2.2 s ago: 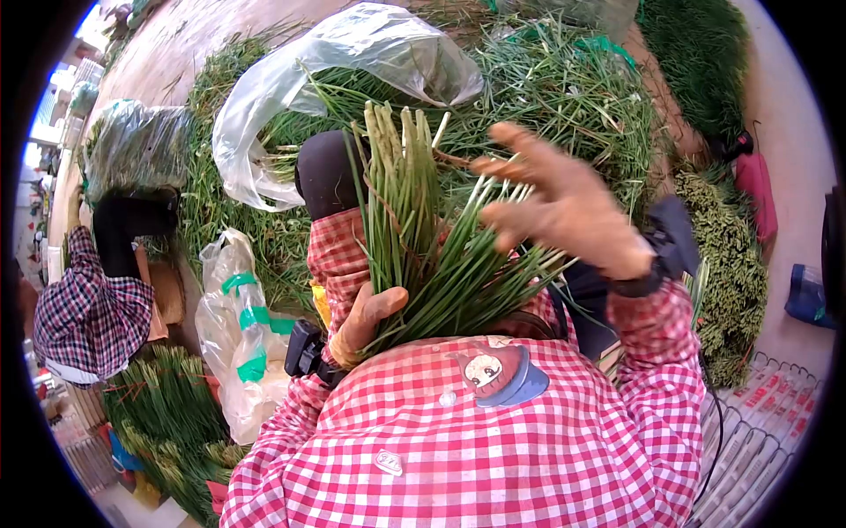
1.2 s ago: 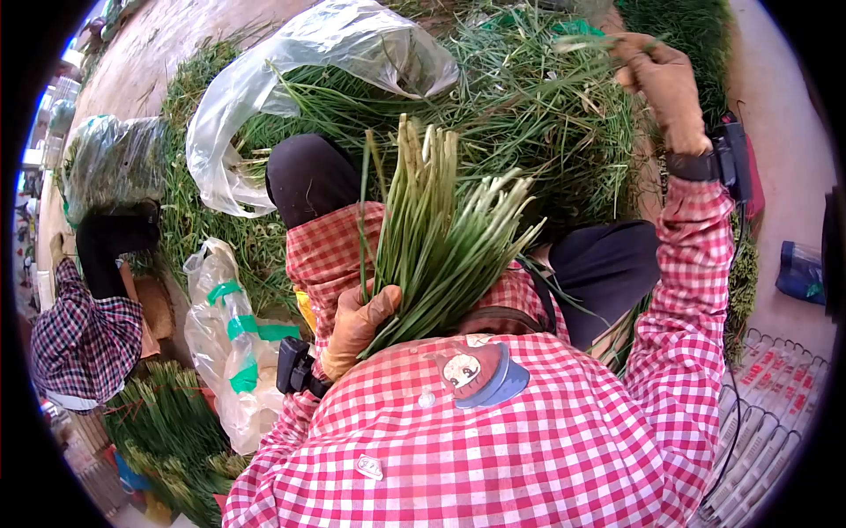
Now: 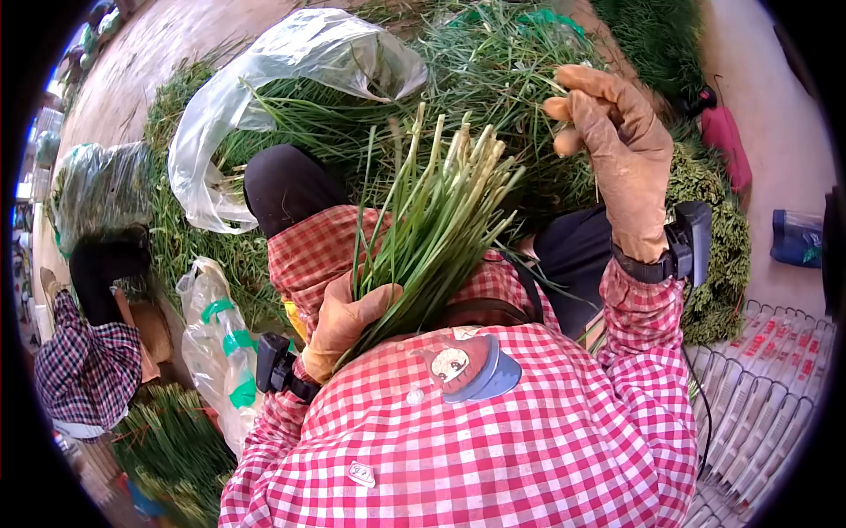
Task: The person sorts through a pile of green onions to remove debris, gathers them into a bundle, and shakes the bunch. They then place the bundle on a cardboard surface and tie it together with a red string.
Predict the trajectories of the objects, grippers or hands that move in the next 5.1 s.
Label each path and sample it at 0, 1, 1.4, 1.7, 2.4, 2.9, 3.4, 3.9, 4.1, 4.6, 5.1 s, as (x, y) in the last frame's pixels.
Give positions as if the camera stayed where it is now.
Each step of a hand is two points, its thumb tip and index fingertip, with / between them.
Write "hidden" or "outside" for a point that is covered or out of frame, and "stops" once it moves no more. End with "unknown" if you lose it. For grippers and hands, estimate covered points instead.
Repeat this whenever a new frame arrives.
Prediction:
bunch of green onions: (426, 238) (425, 226) (410, 224) (408, 237) (418, 237) (416, 237) (426, 238) (434, 246) (438, 244) (445, 246) (414, 248)
left hand: (388, 288)/(392, 273) (399, 290)/(398, 269) (388, 284)/(386, 261) (359, 286)/(375, 270) (360, 290)/(377, 281) (370, 290)/(383, 278) (362, 289)/(379, 287) (385, 297)/(398, 295) (384, 294)/(398, 298) (388, 298)/(400, 293) (358, 277)/(381, 273)
right hand: (546, 118)/(543, 97) (578, 77)/(582, 74) (455, 226)/(452, 234) (491, 250)/(485, 261) (488, 179)/(469, 109) (451, 164)/(430, 150) (570, 69)/(570, 50) (461, 189)/(451, 169) (487, 120)/(500, 123) (398, 161)/(416, 148) (623, 59)/(628, 50)

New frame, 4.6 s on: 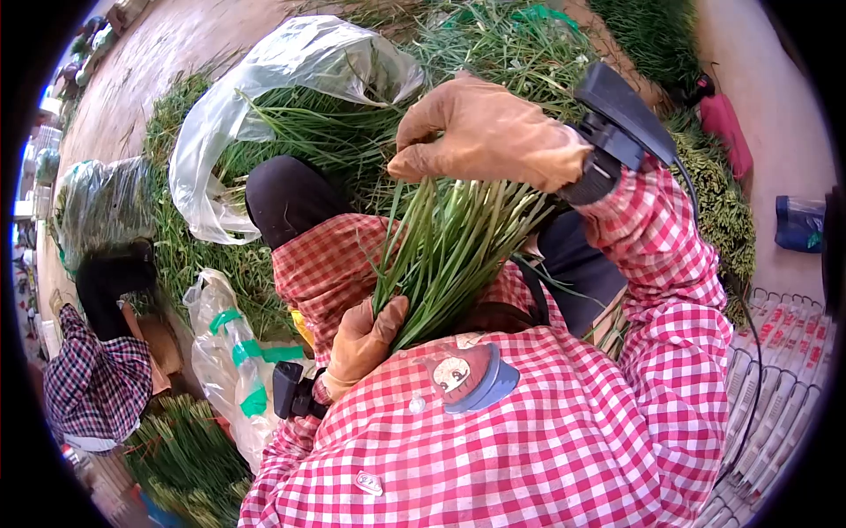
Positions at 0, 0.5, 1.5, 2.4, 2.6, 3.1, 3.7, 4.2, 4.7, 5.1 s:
bunch of green onions: (447, 251) (416, 254) (441, 216) (389, 229) (385, 230) (376, 236) (390, 244) (397, 247) (403, 242) (424, 233)
left hand: (392, 305)/(404, 299) (361, 285)/(384, 279) (386, 262)/(384, 215) (368, 290)/(370, 269) (364, 296)/(360, 272) (357, 304)/(351, 276) (352, 306)/(350, 280) (353, 309)/(355, 284) (362, 299)/(370, 277) (395, 296)/(403, 278)
right hand: (392, 171)/(411, 155) (617, 52)/(622, 43) (481, 139)/(403, 161) (483, 165)/(483, 172) (478, 197)/(491, 173) (451, 229)/(476, 138) (503, 222)/(465, 156) (649, 89)/(651, 72) (494, 184)/(493, 181) (475, 161)/(473, 105)

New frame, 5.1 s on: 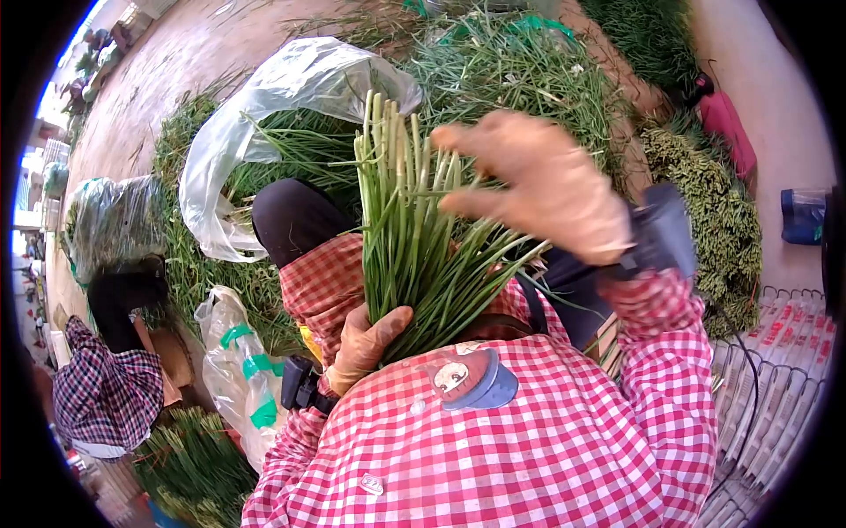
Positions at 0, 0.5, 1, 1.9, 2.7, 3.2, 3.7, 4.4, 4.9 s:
bunch of green onions: (423, 251) (439, 248) (440, 258) (389, 257) (409, 254) hidden hidden (400, 222) (455, 121)
left hand: (396, 312)/(405, 295) (411, 316)/(418, 297) (408, 323)/(415, 302) (354, 303)/(368, 292) (341, 309)/(356, 298) unknown
right hand: (464, 183)/(461, 128) (520, 105)/(521, 45) (464, 158)/(462, 143) (502, 235)/(494, 216) (560, 144)/(551, 148) (414, 202)/(400, 138) (430, 186)/(411, 160) (433, 310)/(428, 275) (444, 165)/(430, 151)

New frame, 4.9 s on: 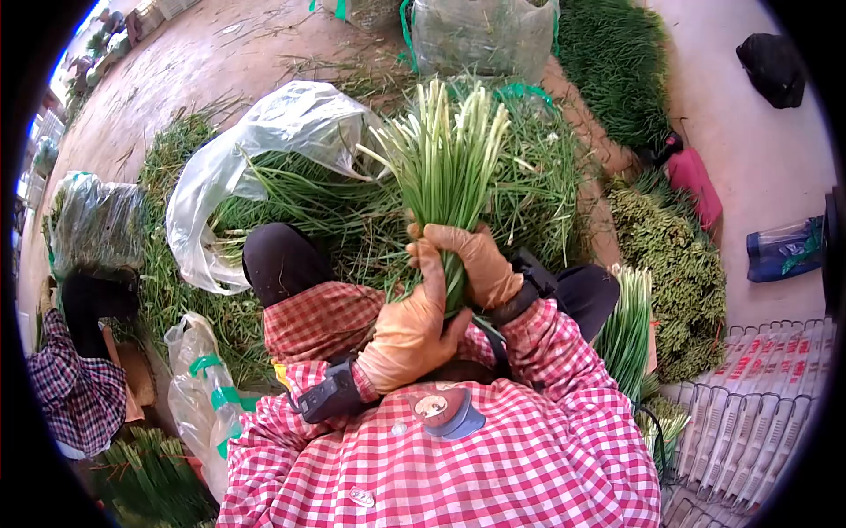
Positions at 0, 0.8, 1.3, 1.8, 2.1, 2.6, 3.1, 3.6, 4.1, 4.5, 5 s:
bunch of green onions: (443, 191) (518, 240) (510, 268) (501, 283) (491, 288) (479, 296) (500, 287) (519, 269) (496, 270) (526, 278) (543, 270)
left hand: (465, 323)/(435, 247) (418, 291)/(415, 302) (448, 312)/(439, 313) (452, 281)/(452, 278) (444, 283)/(445, 245) (427, 281)/(424, 271) (268, 186)/(262, 191) (437, 276)/(450, 247) (466, 256)/(464, 247) (368, 201)/(359, 216) (461, 258)/(463, 242)
right hand: (430, 230)/(417, 215) (516, 288)/(509, 281) (509, 322)/(508, 298) (507, 324)/(490, 306) (495, 332)/(481, 306) (478, 353)/(472, 312) (502, 345)/(492, 322) (515, 325)/(510, 301) (492, 351)/(496, 309) (527, 346)/(521, 315) (545, 339)/(533, 318)

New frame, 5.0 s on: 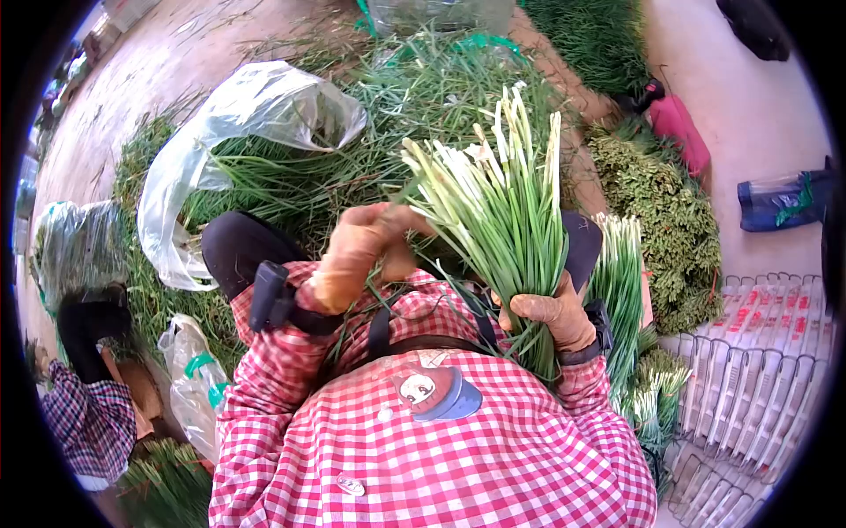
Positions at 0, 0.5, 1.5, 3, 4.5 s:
bunch of green onions: (509, 224) (542, 234) (523, 231) (596, 253) (505, 253)
left hand: (408, 221)/(416, 202) (386, 240)/(396, 210) (347, 160)/(372, 167) (191, 181)/(183, 181) (420, 225)/(403, 190)
right hand: (517, 303)/(504, 279) (545, 305)/(531, 273) (529, 307)/(514, 277) (611, 289)/(563, 252) (532, 310)/(497, 279)

